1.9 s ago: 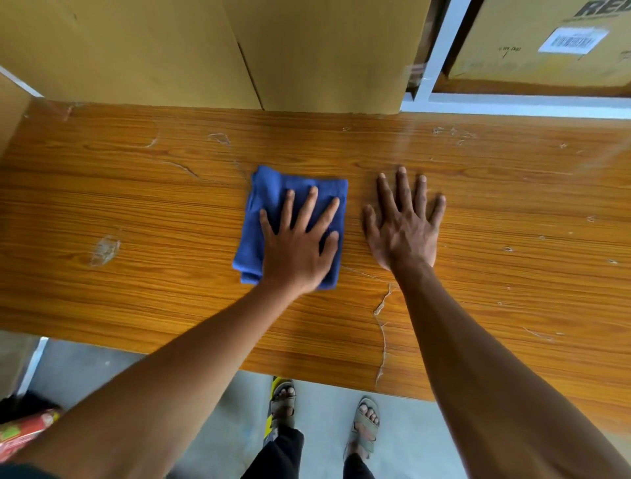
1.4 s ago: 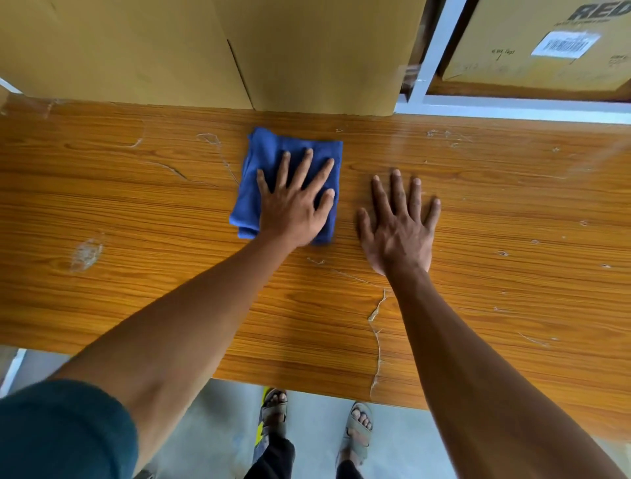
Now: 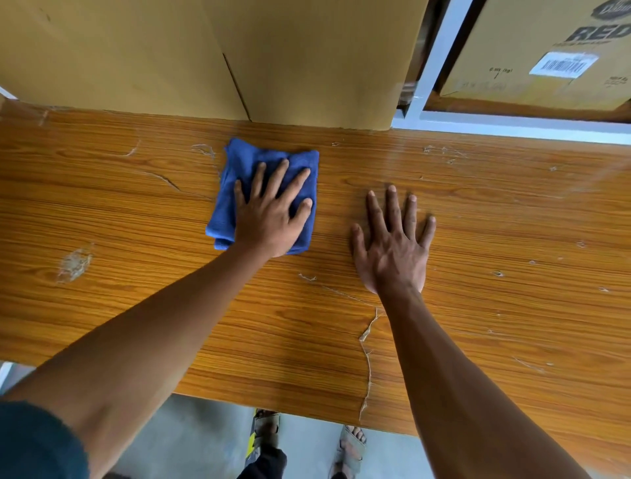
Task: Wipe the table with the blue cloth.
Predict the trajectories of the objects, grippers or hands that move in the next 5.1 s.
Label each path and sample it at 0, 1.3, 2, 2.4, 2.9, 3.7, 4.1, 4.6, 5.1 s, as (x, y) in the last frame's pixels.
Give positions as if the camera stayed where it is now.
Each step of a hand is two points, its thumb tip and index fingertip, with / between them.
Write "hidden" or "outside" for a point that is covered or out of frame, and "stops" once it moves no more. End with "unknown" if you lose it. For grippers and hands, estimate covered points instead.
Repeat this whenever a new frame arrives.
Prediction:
folded blue cloth: (265, 198) (248, 164) (278, 165) (240, 160) (282, 234) (284, 219) (299, 189) (342, 272) (368, 171)
left hand: (307, 205)/(302, 175) (280, 150)/(274, 129) (315, 154)/(309, 131) (274, 148)/(263, 129) (323, 234)/(325, 204) (326, 220)/(326, 191) (342, 194)/(341, 167) (391, 278)/(390, 242) (417, 170)/(411, 142)
right hand: (359, 224)/(379, 191) (360, 225)/(380, 191) (360, 225)/(380, 192) (360, 224)/(381, 191) (360, 224)/(380, 191) (359, 224)/(381, 191) (363, 224)/(379, 192) (437, 240)/(456, 206) (444, 222)/(468, 188)

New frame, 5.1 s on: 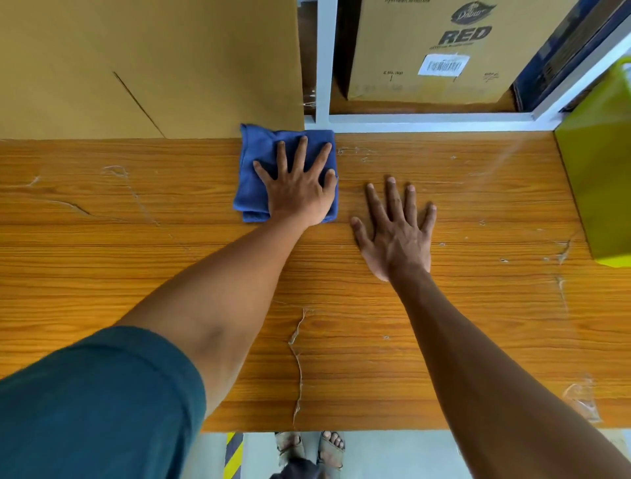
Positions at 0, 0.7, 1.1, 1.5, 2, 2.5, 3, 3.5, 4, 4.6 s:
folded blue cloth: (287, 176) (297, 206) (299, 217) (305, 179) (308, 193) (309, 218) (308, 230) (311, 238) (307, 200) (302, 210)
left hand: (331, 171)/(324, 145) (338, 202)/(334, 172) (338, 208)/(328, 179) (340, 169)/(332, 142) (345, 184)/(340, 157) (348, 211)/(341, 182) (349, 225)/(339, 193) (351, 230)/(341, 200) (347, 193)/(337, 166) (343, 205)/(333, 176)
right hand: (358, 217)/(377, 182) (370, 205)/(377, 174) (370, 206)/(376, 176) (370, 206)/(375, 177) (371, 204)/(376, 175) (371, 204)/(377, 174) (370, 205)/(377, 175) (372, 205)/(377, 176) (371, 207)/(376, 177) (370, 215)/(376, 183)

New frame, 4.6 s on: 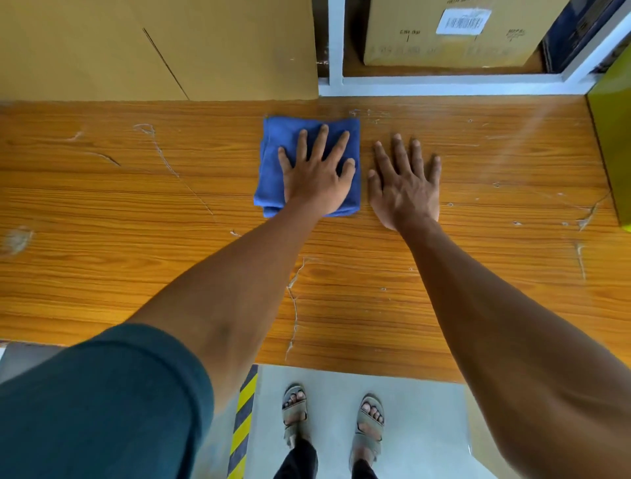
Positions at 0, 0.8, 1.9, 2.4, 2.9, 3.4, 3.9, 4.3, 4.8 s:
folded blue cloth: (309, 167) (303, 213) (307, 188) (305, 192) (294, 302) (295, 297) (298, 268) (298, 241) (290, 267)
left hand: (349, 161)/(341, 135) (346, 210)/(337, 180) (349, 183)/(342, 155) (348, 186)/(340, 157) (342, 302)/(335, 262) (341, 297)/(334, 256) (344, 272)/(335, 234) (344, 241)/(334, 205) (336, 263)/(325, 228)
right hand: (374, 170)/(383, 141) (376, 221)/(385, 189) (377, 220)/(386, 189) (377, 221)/(385, 190) (378, 256)/(385, 220) stops

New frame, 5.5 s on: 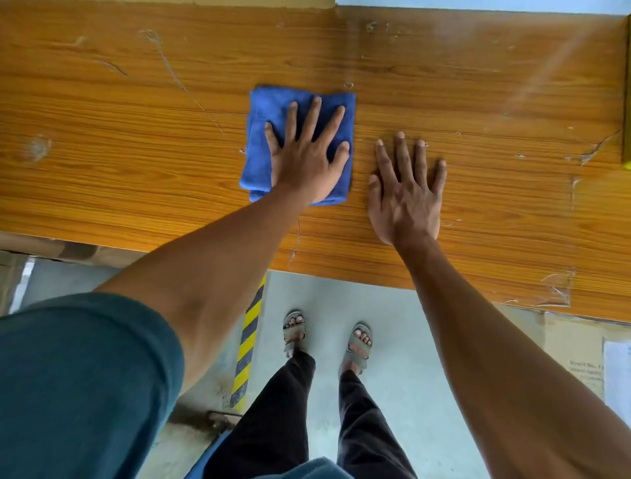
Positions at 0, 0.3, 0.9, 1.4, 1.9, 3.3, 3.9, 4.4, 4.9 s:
folded blue cloth: (300, 145) (298, 223) (340, 227) (352, 222) (375, 217) (396, 231) (395, 238) (402, 203) (413, 159)
left hand: (344, 145)/(335, 110) (341, 226)/(335, 188) (386, 226)/(374, 189) (294, 170)/(285, 148) (301, 175)/(296, 146) (324, 195)/(321, 160) (324, 195)/(323, 160) (324, 195)/(322, 160) (327, 187)/(326, 153)
right hand: (378, 176)/(389, 142) (379, 174)/(388, 140) (421, 192)/(439, 162) (320, 218)/(325, 182) (336, 207)/(349, 169) (353, 221)/(375, 182) (352, 228)/(370, 189) (360, 194)/(377, 157) (370, 145)/(387, 110)

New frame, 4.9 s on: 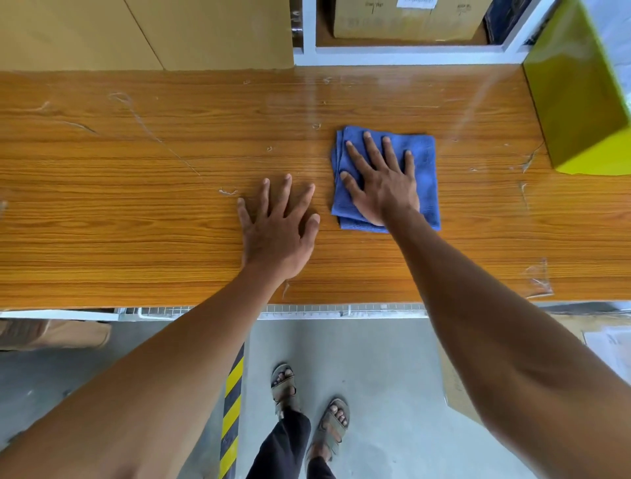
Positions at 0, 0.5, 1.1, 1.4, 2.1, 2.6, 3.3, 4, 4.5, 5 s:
folded blue cloth: (385, 180) (373, 169) (371, 160) (372, 159) (379, 189) (378, 149) (367, 142) (355, 121) (356, 118) (357, 112)
left hand: (311, 213)/(306, 182) (309, 155)/(299, 131) (306, 151)/(300, 127) (306, 150)/(300, 126) (313, 152)/(300, 126) (312, 151)/(300, 126) (307, 149)/(300, 124) (298, 109)/(291, 87) stops
right hand: (346, 170)/(355, 140) (337, 161)/(339, 135) (337, 153)/(336, 127) (338, 154)/(340, 126) (341, 185)/(343, 155) (341, 146)/(345, 119) (333, 138)/(334, 112) (320, 115)/(322, 90) (322, 113)/(325, 88) (323, 106)/(328, 82)

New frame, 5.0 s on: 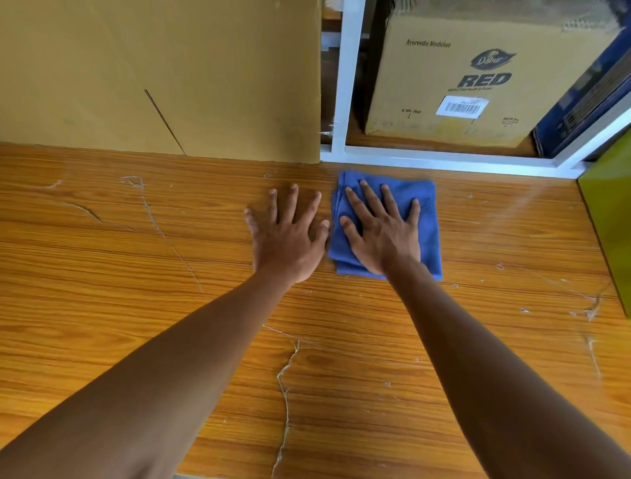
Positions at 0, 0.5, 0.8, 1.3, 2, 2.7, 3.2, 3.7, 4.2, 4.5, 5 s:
folded blue cloth: (385, 225) (394, 221) (406, 215) (411, 211) (417, 248) (418, 218) (416, 211) (394, 205) (393, 216) (403, 215) (398, 330)
right hand: (347, 217)/(355, 187) (356, 212)/(369, 182) (365, 201)/(383, 175) (369, 197)/(387, 171) (376, 229)/(400, 200) (374, 203)/(392, 176) (371, 201)/(387, 172) (349, 201)/(357, 170) (347, 212)/(360, 180) (358, 207)/(375, 177) (345, 319)/(366, 275)

